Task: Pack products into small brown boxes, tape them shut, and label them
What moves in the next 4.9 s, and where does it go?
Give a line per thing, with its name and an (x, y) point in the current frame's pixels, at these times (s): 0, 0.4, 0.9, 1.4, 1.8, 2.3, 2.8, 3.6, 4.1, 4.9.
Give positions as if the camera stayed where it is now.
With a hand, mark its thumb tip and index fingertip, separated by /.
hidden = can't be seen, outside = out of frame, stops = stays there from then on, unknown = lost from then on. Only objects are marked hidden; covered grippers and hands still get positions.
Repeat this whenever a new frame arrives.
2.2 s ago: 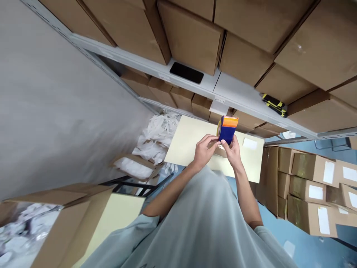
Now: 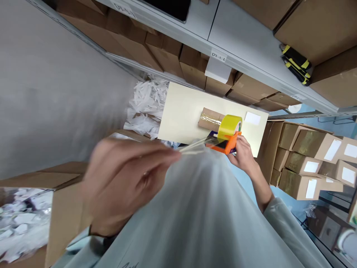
orange and blue tape dispenser: (226, 136) (222, 130) (216, 122) (215, 123) (218, 124) (236, 131) (247, 134) (245, 132) (265, 39) (257, 56)
small brown cardboard box: (215, 121) (215, 121) (215, 121) (215, 121) (217, 120) (218, 124) (217, 124) (221, 124) (223, 127) (220, 123)
right hand: (222, 151)/(223, 149) (221, 134)/(229, 136) (213, 125)/(225, 127) (211, 125)/(223, 128) (212, 127)/(224, 129) (230, 133)/(238, 137) (240, 137)/(247, 140) (244, 131)/(245, 134) (261, 61)/(263, 52) (231, 125)/(237, 118)

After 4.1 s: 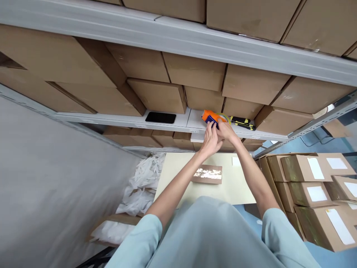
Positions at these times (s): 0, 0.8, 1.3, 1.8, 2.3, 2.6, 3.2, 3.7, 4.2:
orange and blue tape dispenser: (213, 119) (213, 126) (213, 126) (213, 126) (213, 126) (213, 126) (211, 119) (214, 167) (222, 187)
small brown cardboard box: (207, 174) (209, 173) (208, 174) (209, 174) (198, 172) (191, 175) (194, 173) stops
left hand: (223, 141)/(217, 124) (196, 175)/(192, 172) (204, 172)/(198, 176) (196, 175)/(196, 172) (179, 183)/(183, 180) (176, 165)/(180, 162) (191, 147)/(192, 149) (208, 180)/(209, 180) (215, 192)/(216, 193)
right hand: (215, 128)/(216, 123) (219, 171)/(223, 163) (218, 172)/(223, 168) (223, 175)/(224, 176) (210, 186)/(210, 183) (213, 166)/(213, 161) (213, 125)/(216, 118) (216, 175)/(217, 168) (223, 196)/(223, 190)

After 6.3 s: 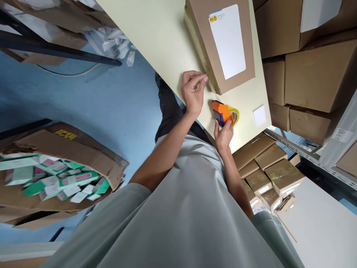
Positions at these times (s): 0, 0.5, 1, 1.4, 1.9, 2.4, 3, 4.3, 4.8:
orange and blue tape dispenser: (224, 114) (226, 119) (223, 116) (223, 122) (249, 97) (245, 83) (201, 99) (233, 104) (207, 109)
small brown cardboard box: (222, 41) (227, 43) (232, 44) (237, 55) (233, 60) (231, 47) (244, 62) (226, 62) (227, 62)
right hand: (217, 121)/(224, 117) (213, 123)/(218, 119) (216, 121)/(219, 119) (220, 130)/(221, 129) (252, 102)/(248, 104) (249, 88)/(242, 91) (202, 109)/(196, 103) (231, 112)/(231, 105) (209, 121)/(205, 112)

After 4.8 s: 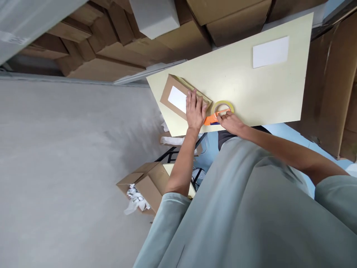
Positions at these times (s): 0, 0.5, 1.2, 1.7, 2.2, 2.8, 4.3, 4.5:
orange and blue tape dispenser: (219, 115) (233, 88) (225, 82) hidden outside hidden outside outside
small brown cardboard box: (184, 99) (185, 99) (179, 100) (116, 137) (116, 137) (182, 99) (197, 100) (197, 103)
left hand: (207, 104)/(205, 97) (215, 105)/(205, 97) (210, 104)/(205, 94) unknown
right hand: (224, 121)/(220, 118) (232, 97)/(232, 88) (217, 89)/(227, 81) unknown

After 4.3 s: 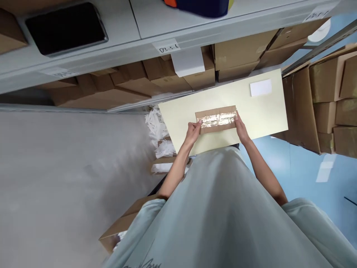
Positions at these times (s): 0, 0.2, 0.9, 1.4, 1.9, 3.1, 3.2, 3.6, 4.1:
small brown cardboard box: (217, 119) (217, 122) (220, 112) (222, 109) stops
left hand: (201, 119)/(196, 126) (206, 123)/(200, 126) (212, 128)/(204, 116) (242, 102)/(233, 97) unknown

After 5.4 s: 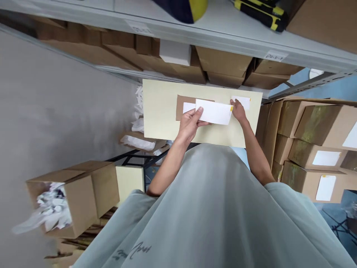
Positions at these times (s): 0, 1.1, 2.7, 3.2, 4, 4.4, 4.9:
white label with yellow corner mark: (214, 112) (124, 116) (117, 117) (157, 117) (188, 127) (180, 125) (186, 122)
left hand: (202, 105)/(203, 112) (117, 126)/(127, 126) unknown
right hand: (230, 96)/(229, 100) (151, 122)/(169, 124) (144, 129)/(157, 132) (162, 134)/(165, 135) (206, 117)/(210, 119) (197, 132)/(201, 135) (202, 124)/(204, 127)

